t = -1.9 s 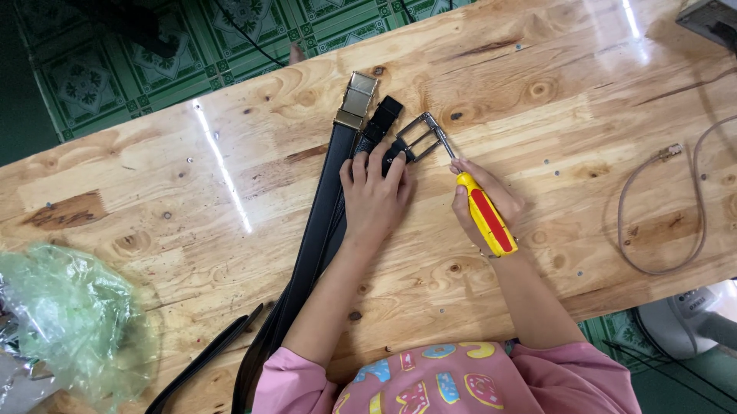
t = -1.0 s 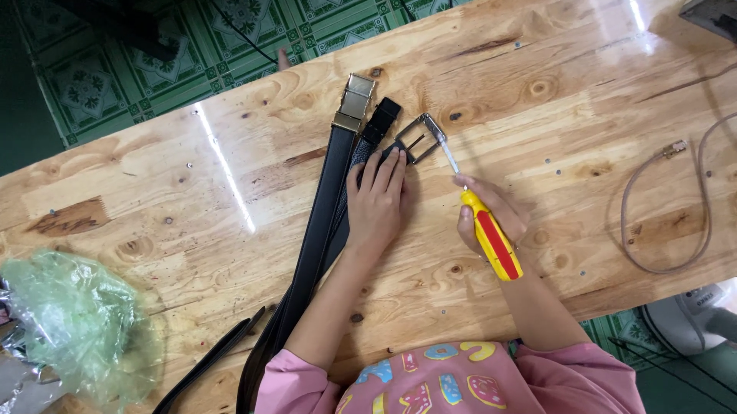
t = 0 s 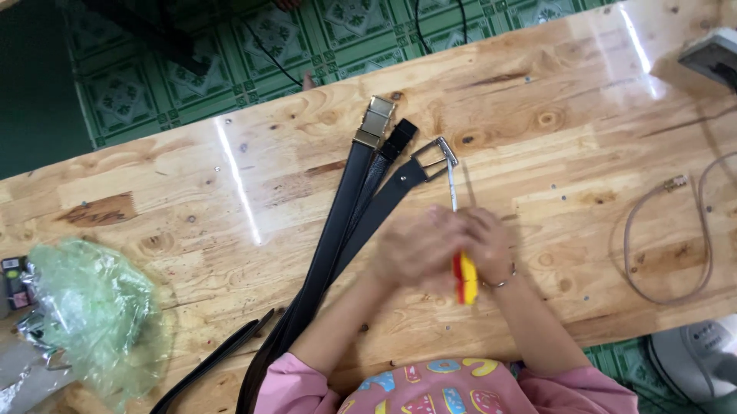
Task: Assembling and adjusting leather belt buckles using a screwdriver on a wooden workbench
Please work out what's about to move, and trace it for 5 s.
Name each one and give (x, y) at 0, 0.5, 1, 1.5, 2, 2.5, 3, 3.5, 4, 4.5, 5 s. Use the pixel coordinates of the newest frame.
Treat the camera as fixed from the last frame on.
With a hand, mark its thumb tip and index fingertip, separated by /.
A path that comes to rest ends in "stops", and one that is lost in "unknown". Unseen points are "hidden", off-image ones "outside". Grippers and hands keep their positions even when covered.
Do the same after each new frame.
yellow and red screwdriver: (462, 259) (455, 248) (450, 241) (457, 238) (470, 228) (481, 217) (500, 205) (499, 201) (505, 192) (497, 191) (497, 192)
left hand: (446, 264)/(457, 234) (457, 268)/(463, 228) (457, 263)/(461, 244) (458, 267)/(468, 240) (440, 375)/(447, 371) (421, 401)/outside outside (448, 410)/outside (432, 408)/outside (429, 401)/outside outside
right hand: (459, 233)/(455, 234) (442, 224)/(436, 218) (428, 226)/(423, 215) (442, 225)/(434, 208) (456, 205)/(452, 196) (462, 198)/(475, 188) (474, 189)/(492, 179) (470, 190)/(489, 180) (484, 191)/(498, 175) (479, 190)/(485, 178) (478, 191)/(485, 177)

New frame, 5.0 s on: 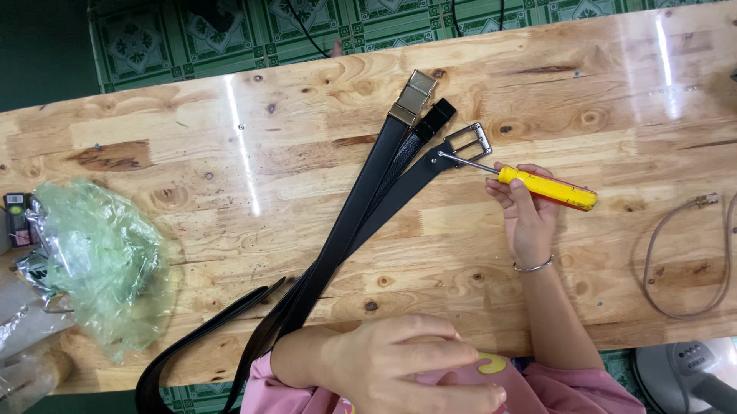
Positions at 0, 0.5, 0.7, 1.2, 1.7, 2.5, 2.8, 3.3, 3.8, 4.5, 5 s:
yellow and red screwdriver: (533, 184) (533, 184) (523, 186) (547, 180) (532, 182) (526, 205) (510, 214) (500, 232) (473, 209) (481, 181) (525, 173)
left hand: (453, 408)/(494, 401) (494, 401)/(502, 398) (447, 233)/(459, 228) (421, 182)/(430, 162) (406, 175)/(409, 155) (393, 174)/(392, 152) (392, 174)/(393, 153) (395, 175)/(396, 154) (396, 174)/(398, 153) (398, 176)/(407, 159) (438, 189)/(438, 157)
right hand: (514, 181)/(523, 168) (515, 183)/(524, 169) (506, 184)/(514, 171) (539, 178)/(536, 168) (514, 182)/(519, 168) (489, 212)/(507, 182) (485, 228)/(484, 185) (473, 248)/(479, 214) (457, 224)/(448, 189) (465, 198)/(465, 168) (505, 192)/(512, 152)

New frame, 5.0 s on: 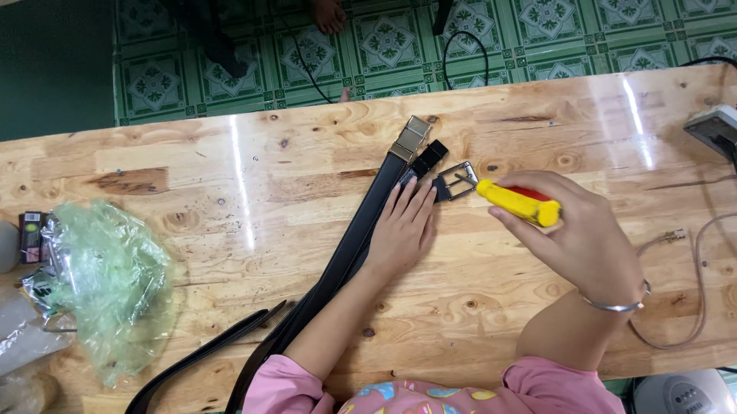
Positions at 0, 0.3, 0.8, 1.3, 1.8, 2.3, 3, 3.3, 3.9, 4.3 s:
yellow and red screwdriver: (511, 200) (525, 208) (520, 217) (509, 210) (502, 209) (506, 209) (499, 180) (483, 182) stops
left hand: (435, 219)/(435, 190) (431, 220)/(434, 198) (431, 225)/(435, 206) (431, 225)/(436, 203) (429, 224)/(438, 208) (423, 220)/(430, 209) (428, 227)/(436, 220) (432, 209)/(421, 188) stops
right hand: (496, 216)/(501, 182) (509, 224)/(518, 189) (502, 235)/(508, 196) (495, 228)/(499, 191) (488, 226)/(491, 192) (491, 226)/(495, 190) (489, 195)/(514, 161) (473, 195)/(493, 163) stops

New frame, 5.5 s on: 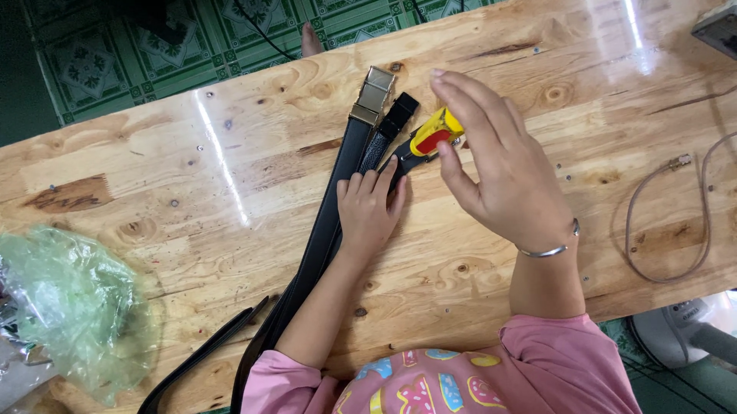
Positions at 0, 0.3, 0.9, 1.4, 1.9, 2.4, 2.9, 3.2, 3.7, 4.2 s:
yellow and red screwdriver: (434, 133) (433, 134) (429, 134) (429, 136) (430, 132) (434, 134) (448, 146) (511, 137) (498, 114) (498, 118)
right hand: (442, 141)/(437, 81) (431, 140)/(417, 112) (434, 145)/(416, 94) (433, 147)/(419, 96) (434, 145)/(424, 95) (436, 146)/(428, 93) (452, 161)/(453, 108) (506, 139)/(510, 106) (504, 120)/(501, 88) (501, 123)/(501, 90)

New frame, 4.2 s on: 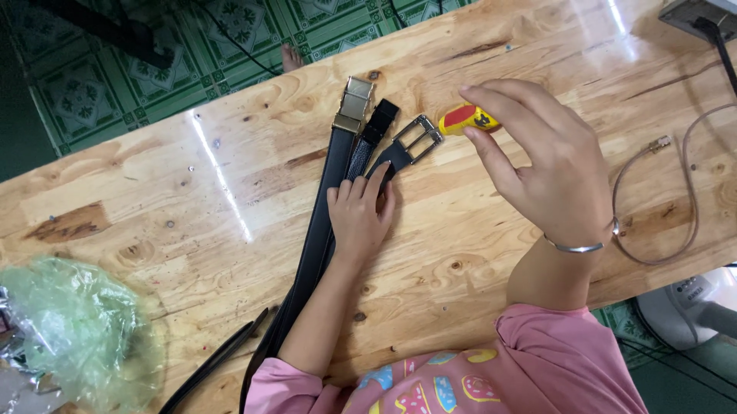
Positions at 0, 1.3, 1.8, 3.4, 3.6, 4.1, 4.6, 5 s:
yellow and red screwdriver: (465, 118) (493, 183) (457, 314) (445, 304) (477, 344) (461, 360) (507, 373) (508, 302)
left hand: (389, 183)/(386, 164) (412, 232)/(415, 199) (435, 347)/(438, 329) outside/(529, 343) outside/(495, 349) outside/(510, 339) outside/(539, 357) outside/(544, 329)
right hand: (468, 123)/(464, 92) (503, 195)/(483, 152) (463, 329)/(432, 300) (482, 283)/(466, 260) (492, 351)/(468, 342) (478, 367)/(462, 345) (520, 378)/(509, 365) (525, 335)/(502, 331)

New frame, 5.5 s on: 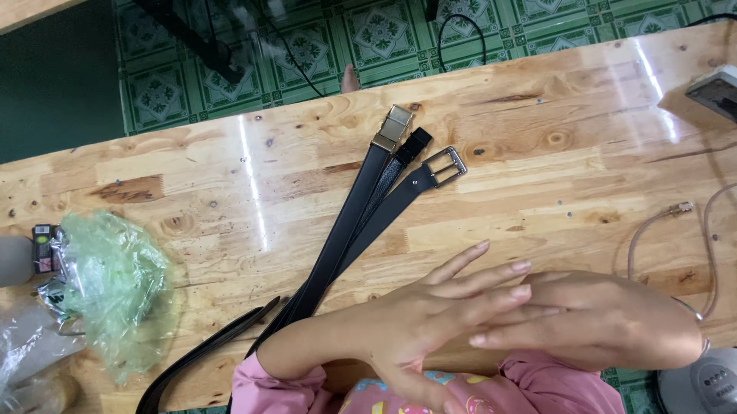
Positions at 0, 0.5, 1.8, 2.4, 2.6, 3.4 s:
yellow and red screwdriver: (492, 299) (477, 290) hidden hidden hidden hidden
left hand: (455, 411)/(519, 296) (475, 410)/(521, 305) outside/(541, 306) outside/(530, 320) (483, 402)/(519, 316) (436, 297)/(450, 264)
right hand: (526, 350)/(488, 339) (526, 348)/(498, 334) (508, 362)/(463, 355) (506, 365)/(467, 355) (502, 364)/(459, 354) (437, 302)/(397, 280)

